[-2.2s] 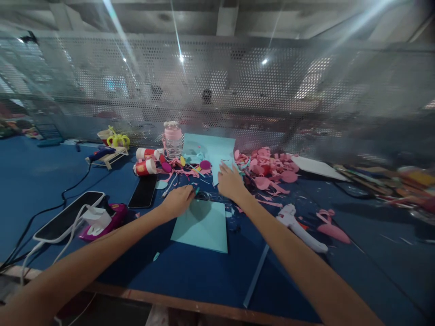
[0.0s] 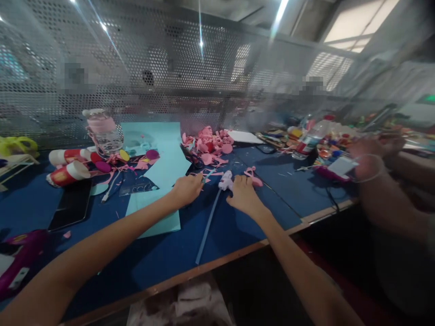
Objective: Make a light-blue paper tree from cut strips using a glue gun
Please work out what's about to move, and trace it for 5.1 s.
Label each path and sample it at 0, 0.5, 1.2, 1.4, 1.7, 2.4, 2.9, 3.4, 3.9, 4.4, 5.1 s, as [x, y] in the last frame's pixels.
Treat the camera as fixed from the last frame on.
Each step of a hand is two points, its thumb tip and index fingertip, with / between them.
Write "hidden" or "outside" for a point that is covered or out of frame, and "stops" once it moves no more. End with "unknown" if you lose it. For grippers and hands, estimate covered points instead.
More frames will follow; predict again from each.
white hot glue gun: [230, 184] [214, 169] [183, 171] [182, 175] [180, 178] [182, 175] [185, 167] [187, 169] [182, 178] [178, 180] [180, 173]
thin light-blue paper stem: [172, 184] [178, 186] [145, 196] [145, 197] [146, 197] [144, 196] [147, 190] [150, 190] [152, 190] stops
left hand: [202, 183]/[200, 180] [184, 188]/[179, 189] [150, 197]/[149, 198] [150, 199]/[145, 200] [152, 199]/[145, 200] [151, 194]/[146, 197] [146, 191]/[135, 186] [158, 186]/[157, 190] [147, 189]/[146, 184] [146, 188]/[142, 184] [144, 185]/[140, 182]
right hand: [231, 193]/[232, 182] [215, 176]/[214, 169] [180, 182]/[178, 186] [178, 182]/[180, 192] [175, 185]/[178, 192] [180, 183]/[177, 187] [183, 175]/[180, 177] [184, 175]/[181, 180] [177, 187]/[178, 193] [175, 189]/[176, 194] [179, 182]/[176, 191]

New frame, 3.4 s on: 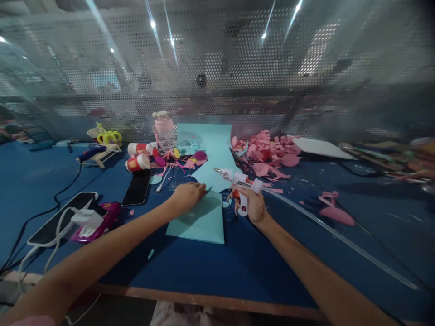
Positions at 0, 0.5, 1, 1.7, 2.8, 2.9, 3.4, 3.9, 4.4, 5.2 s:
white hot glue gun: [243, 183] [235, 191] [230, 192] [235, 185] [227, 193] [227, 193] [227, 193] [225, 192] [249, 191] [265, 203]
tiny light-blue paper cutout: hidden [195, 191] [192, 189] [189, 186] [193, 190] [193, 190] [192, 190] [192, 190] [185, 181] [183, 178]
left hand: [204, 192]/[203, 195] [195, 193]/[195, 188] [195, 192]/[191, 187] [194, 189]/[189, 184] [196, 194]/[194, 187] [196, 194]/[193, 187] [196, 193]/[193, 188] [194, 192]/[191, 188] [189, 184]/[185, 181] [186, 180]/[182, 177]
right hand: [236, 188]/[232, 192] [228, 199]/[226, 206] [225, 202]/[224, 207] [232, 195]/[225, 204] [222, 201]/[222, 211] [222, 201]/[221, 210] [222, 201]/[220, 208] [220, 200]/[221, 208] [252, 198]/[255, 194] [216, 194]/[213, 187]

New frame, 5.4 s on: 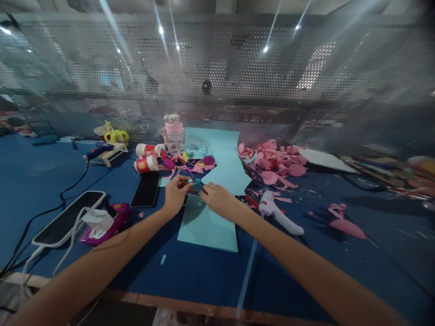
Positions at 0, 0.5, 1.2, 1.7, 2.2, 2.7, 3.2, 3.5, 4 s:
thin light-blue paper stem: [215, 197] [222, 197] [240, 208] [226, 202] stops
tiny light-blue paper cutout: [190, 180] [196, 184] [203, 194] [206, 198] stops
left hand: [194, 183]/[189, 180] [201, 187]/[194, 184] [209, 198]/[200, 193] [212, 202]/[201, 197] stops
right hand: [208, 198]/[202, 196] [238, 191]/[226, 189] [231, 194]/[228, 191] [223, 204]/[224, 200] [225, 202]/[221, 201] [222, 203]/[222, 205] [222, 203]/[222, 202] [223, 203]/[222, 202] [222, 203]/[220, 206]

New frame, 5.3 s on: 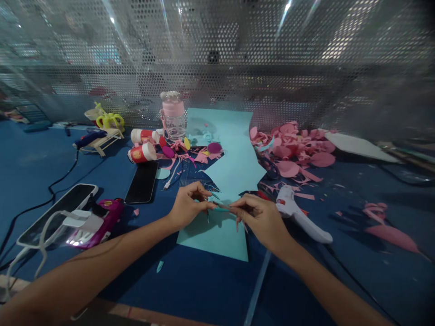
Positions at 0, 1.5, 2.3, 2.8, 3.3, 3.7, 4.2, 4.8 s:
thin light-blue paper stem: [232, 209] [233, 220] [234, 222] [233, 220] [223, 214] [217, 213] stops
tiny light-blue paper cutout: [211, 198] [212, 193] [213, 198] [213, 190] [210, 185] stops
left hand: [218, 206]/[206, 198] [216, 202]/[218, 188] [213, 199]/[220, 193] [216, 194]/[208, 171] [221, 192]/[215, 202] [220, 192]/[219, 198] [212, 185]/[216, 192] [212, 184]/[215, 194]
right hand: [229, 206]/[229, 211] [224, 204]/[222, 215] [223, 205]/[220, 218] [223, 203]/[221, 214] [220, 207]/[213, 206] [211, 215]/[208, 215] [211, 218]/[211, 220] [210, 218]/[212, 221]

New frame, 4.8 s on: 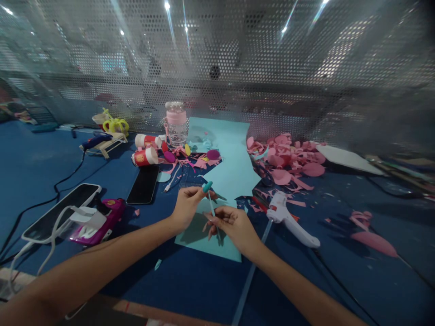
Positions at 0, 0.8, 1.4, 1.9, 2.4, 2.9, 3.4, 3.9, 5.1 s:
thin light-blue paper stem: [213, 215] [212, 213] [212, 212] [218, 212] [218, 211] [226, 207] [226, 207] [230, 205] [223, 198]
tiny light-blue paper cutout: [207, 187] [205, 188] [205, 188] [217, 180] [214, 182] [222, 179] [222, 180] [230, 174] [220, 176]
left hand: [209, 187]/[213, 196] [207, 193]/[211, 182] [207, 192]/[210, 186] [214, 192]/[210, 177] [219, 190]/[216, 169] [226, 184]/[230, 175] [226, 183]/[230, 176] [232, 186]/[221, 157] [229, 181]/[221, 184]
right hand: [207, 218]/[209, 222] [208, 216]/[207, 221] [207, 219]/[208, 223] [215, 210]/[208, 209] [215, 212]/[208, 210] [223, 211]/[216, 208] [223, 210]/[215, 208] [228, 207]/[219, 203] [224, 207]/[218, 206]

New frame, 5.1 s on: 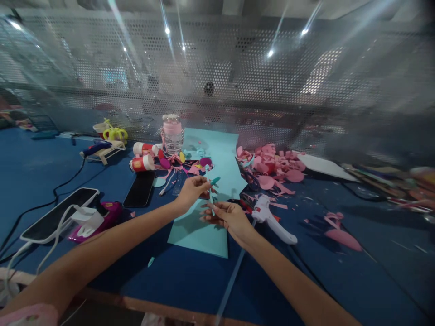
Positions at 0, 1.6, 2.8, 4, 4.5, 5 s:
light-blue paper sheet with drawn circles: [225, 180] [225, 180] [225, 180] [219, 178] [236, 144] [228, 152]
white hot glue gun: [270, 218] [270, 219] hidden [309, 226] stops
thin light-blue paper stem: [211, 198] [165, 171] [201, 188] [193, 171] [188, 163] [187, 166]
tiny light-blue paper cutout: [209, 179] hidden [217, 184] hidden hidden hidden
left hand: [216, 183]/[210, 187] [164, 184]/[162, 173] [180, 186]/[184, 177] [182, 177]/[185, 167] [178, 173]/[182, 165] [178, 175]/[182, 166]
right hand: [212, 206]/[207, 206] [276, 230]/[276, 217] unknown

